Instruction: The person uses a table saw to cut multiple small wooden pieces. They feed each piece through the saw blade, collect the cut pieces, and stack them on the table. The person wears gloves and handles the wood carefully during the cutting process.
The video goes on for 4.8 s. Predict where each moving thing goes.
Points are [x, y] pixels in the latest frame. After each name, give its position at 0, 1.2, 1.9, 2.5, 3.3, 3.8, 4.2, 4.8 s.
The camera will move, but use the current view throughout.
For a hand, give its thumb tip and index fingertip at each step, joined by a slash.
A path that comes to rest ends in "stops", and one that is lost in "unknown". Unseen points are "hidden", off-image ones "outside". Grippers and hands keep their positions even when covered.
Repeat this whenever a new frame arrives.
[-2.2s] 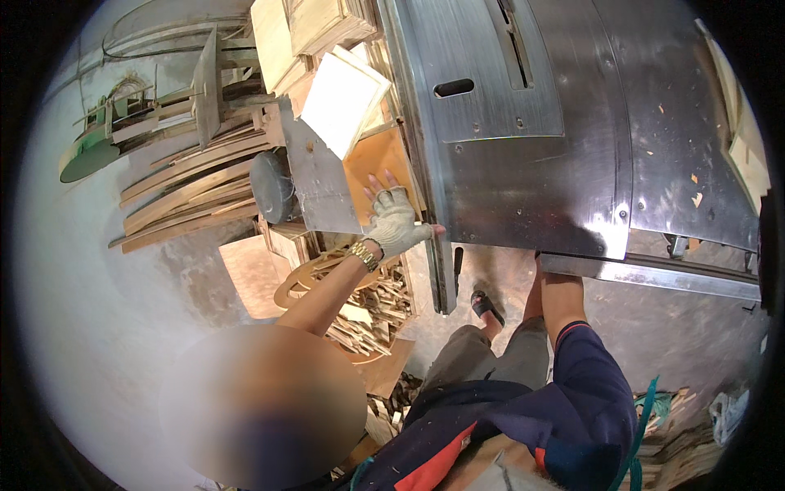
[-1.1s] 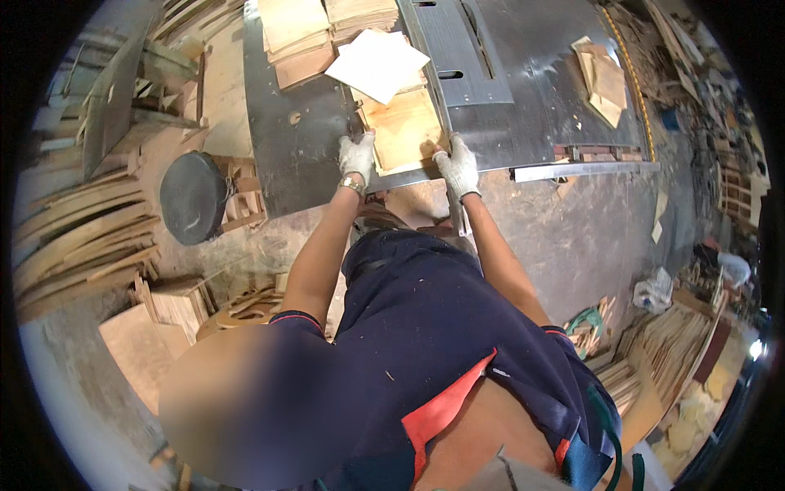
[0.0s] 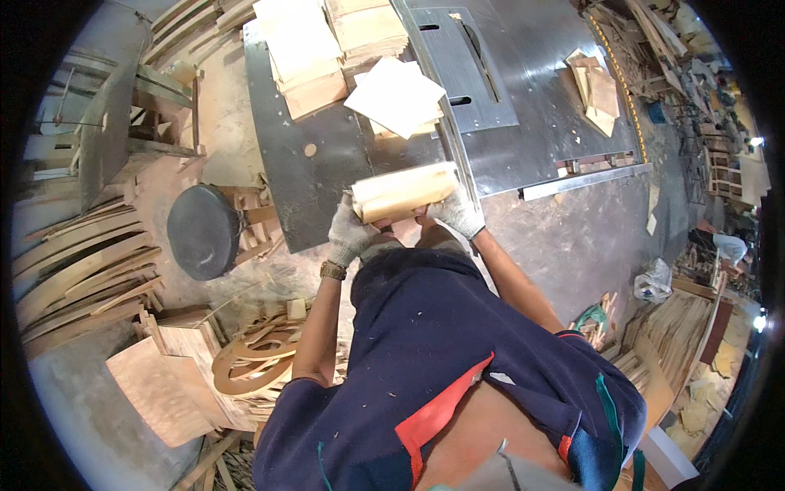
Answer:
orange-toned plywood square stack: [404, 191] [389, 86] [395, 200] [443, 216] [589, 262] [617, 186] [582, 132] [595, 125]
pale plywood square stack: [395, 97] [399, 133] [387, 250] [423, 163] [597, 223] [606, 152] [567, 102] [573, 102]
left hand: [383, 214]/[368, 191] [340, 89]/[360, 89] [339, 184]/[365, 188] [378, 176]/[405, 177] [572, 227]/[565, 226] [585, 163]/[577, 164] [559, 132]/[528, 112] [600, 96]/[576, 82]
right hand: [415, 209]/[425, 174] [400, 89]/[416, 104] [428, 195]/[410, 200] [474, 205]/[452, 201] [587, 253]/[577, 240] [629, 175]/[605, 168] [585, 127]/[571, 132] [602, 103]/[599, 112]

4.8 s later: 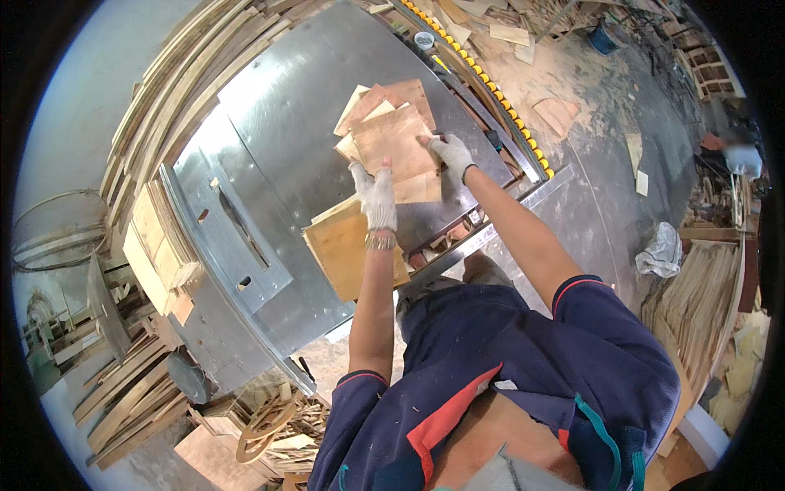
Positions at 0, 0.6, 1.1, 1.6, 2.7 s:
tan plywood square stack: [392, 145] [388, 130] [380, 125] [434, 138] [446, 177]
left hand: [382, 161]/[348, 160] [347, 131]/[333, 149] [350, 127]/[350, 130] [425, 183]/[383, 161] [451, 210]/[410, 168]
right hand: [421, 142]/[434, 148] [408, 116]/[425, 119] [393, 108]/[408, 114] [475, 158]/[472, 109] [455, 194]/[448, 183]

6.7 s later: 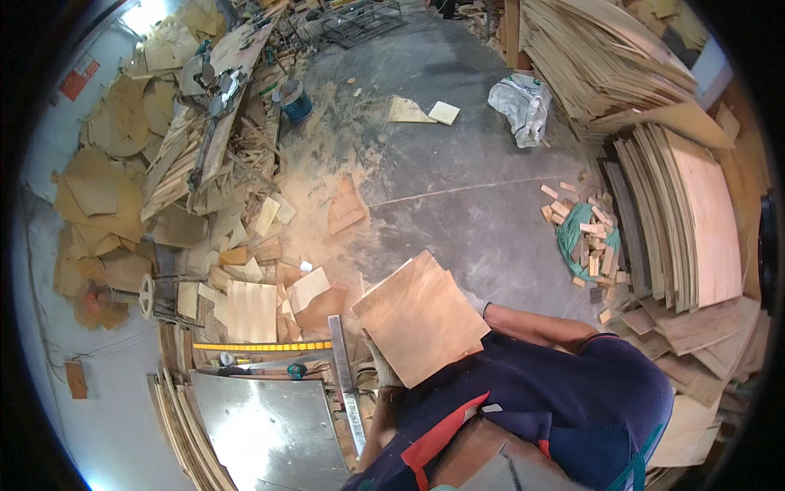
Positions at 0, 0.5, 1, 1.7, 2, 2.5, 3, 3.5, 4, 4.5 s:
orange-toned plywood square stack: hidden hidden hidden hidden hidden [325, 42] [306, 36] [291, 43] [267, 58] [268, 62]
tan plywood square stack: [420, 317] [417, 202] [370, 147] [347, 71] [326, 57] [302, 49] [286, 46] [274, 52] [247, 70] [242, 77]
left hand: [367, 335]/[388, 322] [356, 198]/[375, 196] [330, 142]/[345, 145] [312, 71]/[322, 73] [296, 55]/[306, 56] [280, 52]/[288, 54] [270, 49]/[276, 51] [261, 59]/[265, 61] [241, 68]/[245, 69] [263, 74]/[253, 77]

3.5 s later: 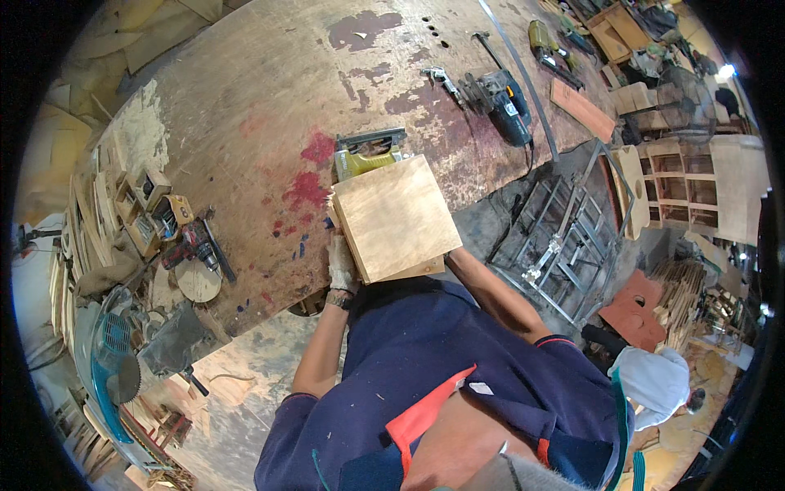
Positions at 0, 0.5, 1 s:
orange-toned plywood square stack: [420, 269] [375, 200] [376, 190]
tan plywood square stack: [395, 217] [336, 150] [312, 150]
left hand: [336, 233]/[348, 224] [296, 178]/[311, 174] [313, 237]/[288, 230]
right hand: [412, 207]/[402, 206] [384, 154]/[380, 156] [424, 89]/[427, 78]

